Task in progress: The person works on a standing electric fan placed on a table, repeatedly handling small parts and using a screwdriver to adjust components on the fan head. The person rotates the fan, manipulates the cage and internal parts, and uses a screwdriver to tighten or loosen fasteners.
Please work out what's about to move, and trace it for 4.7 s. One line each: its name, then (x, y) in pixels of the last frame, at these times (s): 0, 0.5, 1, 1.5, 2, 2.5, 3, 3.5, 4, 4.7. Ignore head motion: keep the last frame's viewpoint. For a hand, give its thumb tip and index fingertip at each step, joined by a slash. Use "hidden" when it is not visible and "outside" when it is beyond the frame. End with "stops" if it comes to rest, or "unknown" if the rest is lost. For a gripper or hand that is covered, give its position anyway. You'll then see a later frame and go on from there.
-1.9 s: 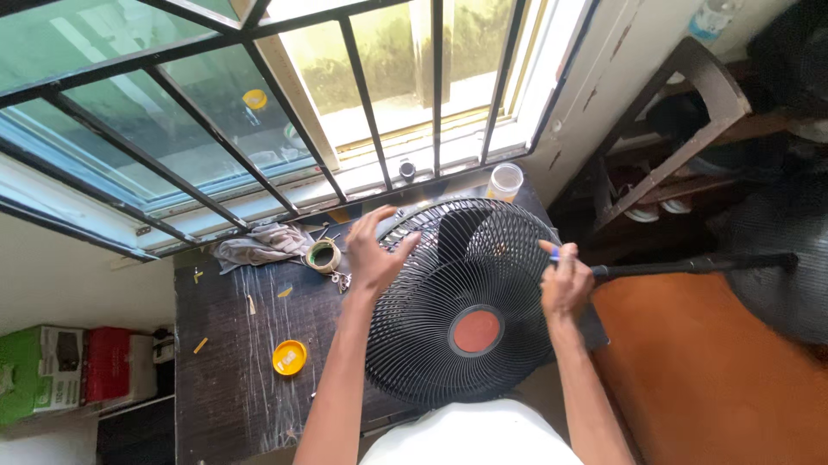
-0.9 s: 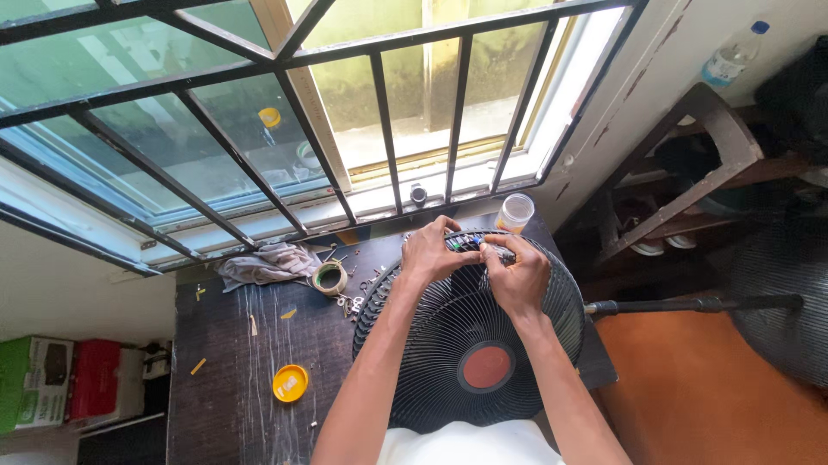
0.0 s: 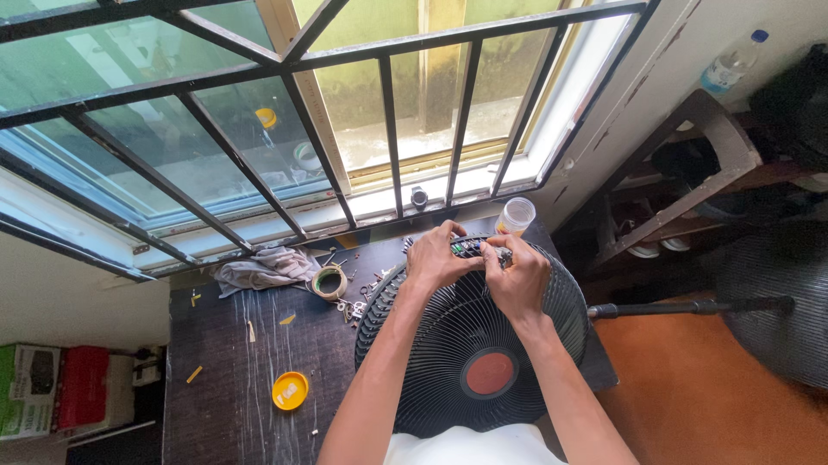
blue and clear tester screwdriver: (497, 253) (495, 258) (496, 254) (491, 258) (464, 265) (328, 355) (337, 364) (328, 362) stops
black-handled screwdriver: hidden hidden hidden hidden hidden (356, 360) (356, 360) (359, 354) (328, 329) (474, 330)
left hand: (489, 263)/(460, 236) (484, 257)/(459, 233) (484, 260)/(461, 235) (481, 257)/(461, 234) (441, 250)/(440, 242) (332, 367)/(328, 360) (341, 373)/(331, 365) (369, 370)/(360, 367) (338, 351)/(334, 335) (445, 303)/(445, 294)
right hand: (485, 244)/(492, 241) (485, 249)/(489, 244) (491, 253)/(510, 215) (482, 248)/(489, 229) (477, 279)/(475, 268) (343, 385)/(341, 373) (333, 380)/(329, 373) (354, 371)/(349, 366) (360, 349)/(361, 335) (473, 336)/(470, 324)

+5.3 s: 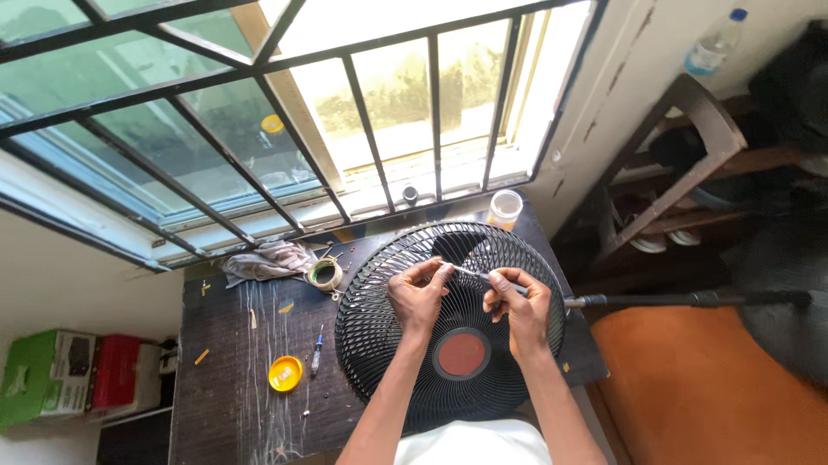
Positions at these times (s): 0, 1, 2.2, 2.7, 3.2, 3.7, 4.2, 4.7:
black-handled screwdriver: (494, 280) (463, 250) (462, 250) (455, 251) (438, 243) (438, 240) (433, 243) (431, 244)
left hand: (447, 264)/(439, 258) (456, 262)/(429, 224) stops
right hand: (494, 276)/(491, 277) (459, 250)/(462, 237) (459, 250)/(462, 240) (452, 251)/(456, 241) (435, 238)/(444, 218) (444, 250)/(463, 210) (438, 236)/(444, 216) (439, 253)/(454, 208)

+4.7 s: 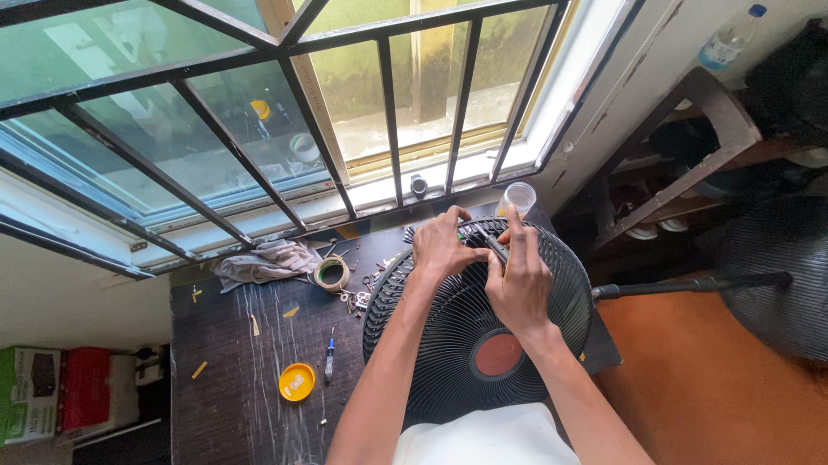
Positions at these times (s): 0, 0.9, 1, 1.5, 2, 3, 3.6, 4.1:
black-handled screwdriver: (495, 245) (501, 246) (499, 245) (518, 243) (503, 242) (507, 245) (505, 243) (499, 245)
right hand: (492, 252)/(514, 205) (495, 248)/(513, 208) (493, 244)/(502, 210) (511, 246)/(539, 202) (494, 237)/(509, 209) (494, 235)/(508, 218) (494, 240)/(509, 209) (492, 251)/(510, 205)

